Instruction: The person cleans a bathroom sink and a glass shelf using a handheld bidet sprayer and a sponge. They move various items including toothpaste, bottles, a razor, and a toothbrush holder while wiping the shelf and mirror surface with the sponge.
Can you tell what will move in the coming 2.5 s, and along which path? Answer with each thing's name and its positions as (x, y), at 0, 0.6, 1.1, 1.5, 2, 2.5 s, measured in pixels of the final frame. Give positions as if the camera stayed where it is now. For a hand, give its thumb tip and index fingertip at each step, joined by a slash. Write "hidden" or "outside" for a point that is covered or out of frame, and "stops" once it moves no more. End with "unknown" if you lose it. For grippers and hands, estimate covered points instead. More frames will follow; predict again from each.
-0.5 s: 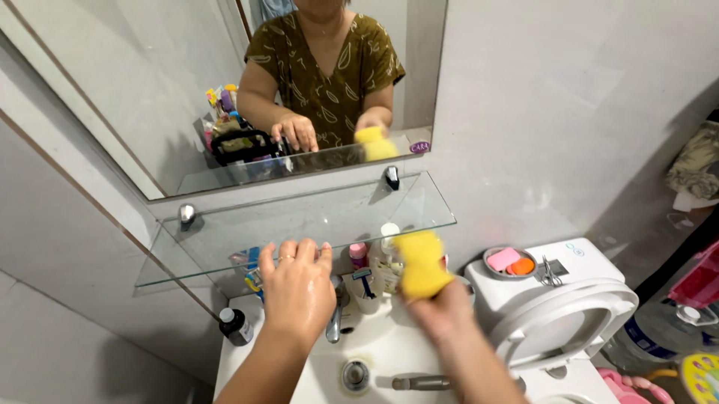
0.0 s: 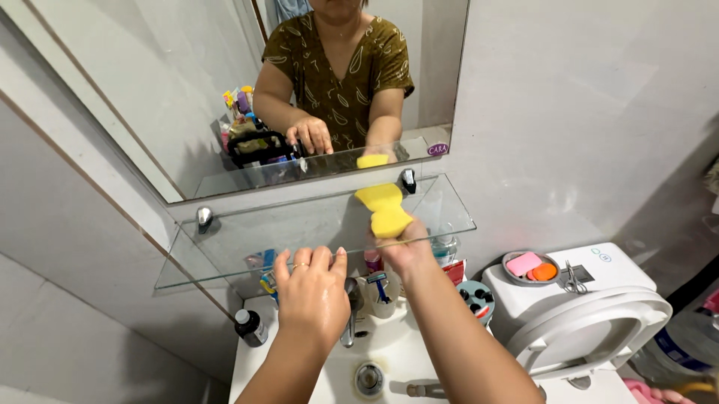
yellow sponge: (384, 210) (435, 225) (453, 229) (318, 272) (375, 238) (212, 268)
left hand: (332, 278)/(342, 249) (335, 280)/(343, 248) (331, 275)/(341, 248) (317, 284)/(318, 251) (145, 318)/(144, 283) (153, 319)/(153, 284)
right hand: (394, 207)/(388, 203) (447, 227)/(440, 216) (464, 234)/(456, 223) (324, 270)/(303, 264) (388, 241)/(375, 232) (226, 260)/(212, 259)

